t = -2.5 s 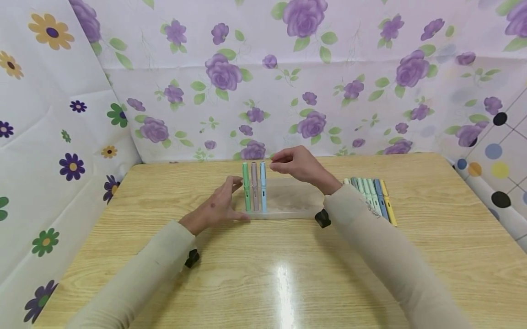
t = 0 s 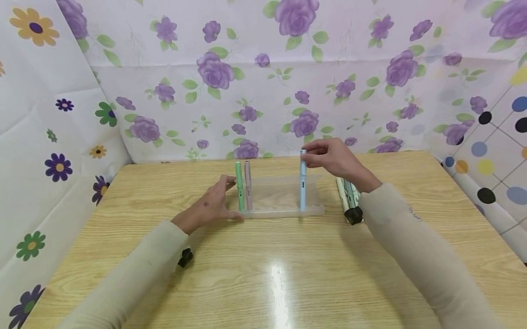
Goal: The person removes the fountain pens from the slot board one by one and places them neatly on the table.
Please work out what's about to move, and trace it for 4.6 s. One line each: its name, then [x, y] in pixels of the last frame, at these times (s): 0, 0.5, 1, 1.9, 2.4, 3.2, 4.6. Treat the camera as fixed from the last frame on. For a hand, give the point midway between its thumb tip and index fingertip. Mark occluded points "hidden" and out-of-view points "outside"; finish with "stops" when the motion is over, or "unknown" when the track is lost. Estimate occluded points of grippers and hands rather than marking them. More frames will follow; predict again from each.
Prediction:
light blue fountain pen: [303, 180] [327, 179] [354, 183] [388, 191] [389, 201] stops
right hand: [299, 153] [322, 152] [347, 155] [377, 163] [377, 173] [372, 180] [372, 168]

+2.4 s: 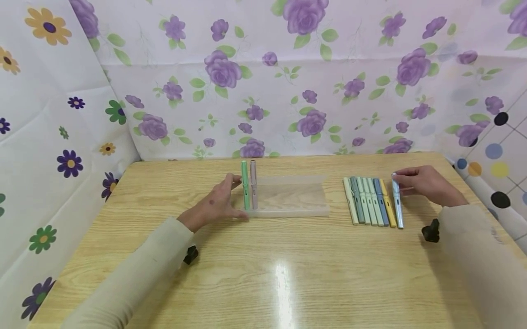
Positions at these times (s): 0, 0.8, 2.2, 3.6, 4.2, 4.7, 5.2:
right hand: [386, 174] [380, 181] [380, 169] [297, 155] [273, 158] [258, 163] [250, 165]

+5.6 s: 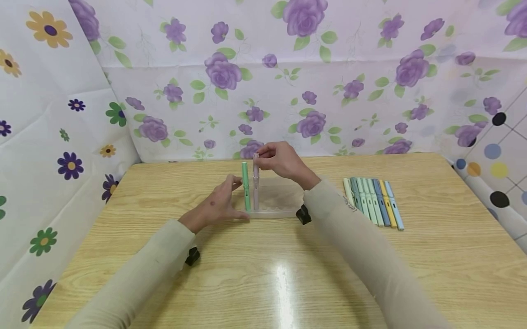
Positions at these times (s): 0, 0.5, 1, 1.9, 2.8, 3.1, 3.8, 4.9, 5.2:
pale mauve fountain pen: [256, 183] [273, 177] [299, 174] [345, 175] [390, 186] [400, 195] [405, 204] [399, 205] [400, 205]
right hand: [252, 159] [268, 151] [295, 147] [338, 148] [380, 157] [390, 165] [394, 180] [388, 184] [389, 184]

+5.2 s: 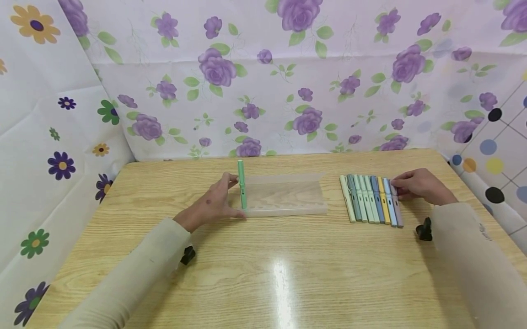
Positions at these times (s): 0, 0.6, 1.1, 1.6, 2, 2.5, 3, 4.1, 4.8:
right hand: [385, 181] [389, 172] [373, 158] [342, 155] [316, 155] [287, 156] [258, 161] [237, 166] [245, 155]

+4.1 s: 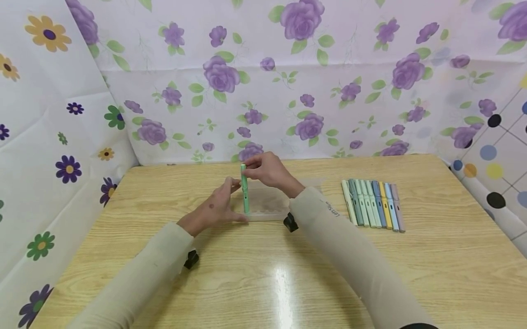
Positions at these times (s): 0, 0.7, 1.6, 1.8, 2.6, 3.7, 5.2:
bright green fountain pen: [245, 189] [250, 183] [300, 176] [315, 174] [372, 178] [408, 205] [405, 208]
right hand: [240, 169] [248, 159] [298, 148] [313, 147] [369, 151] [402, 181] [394, 190]

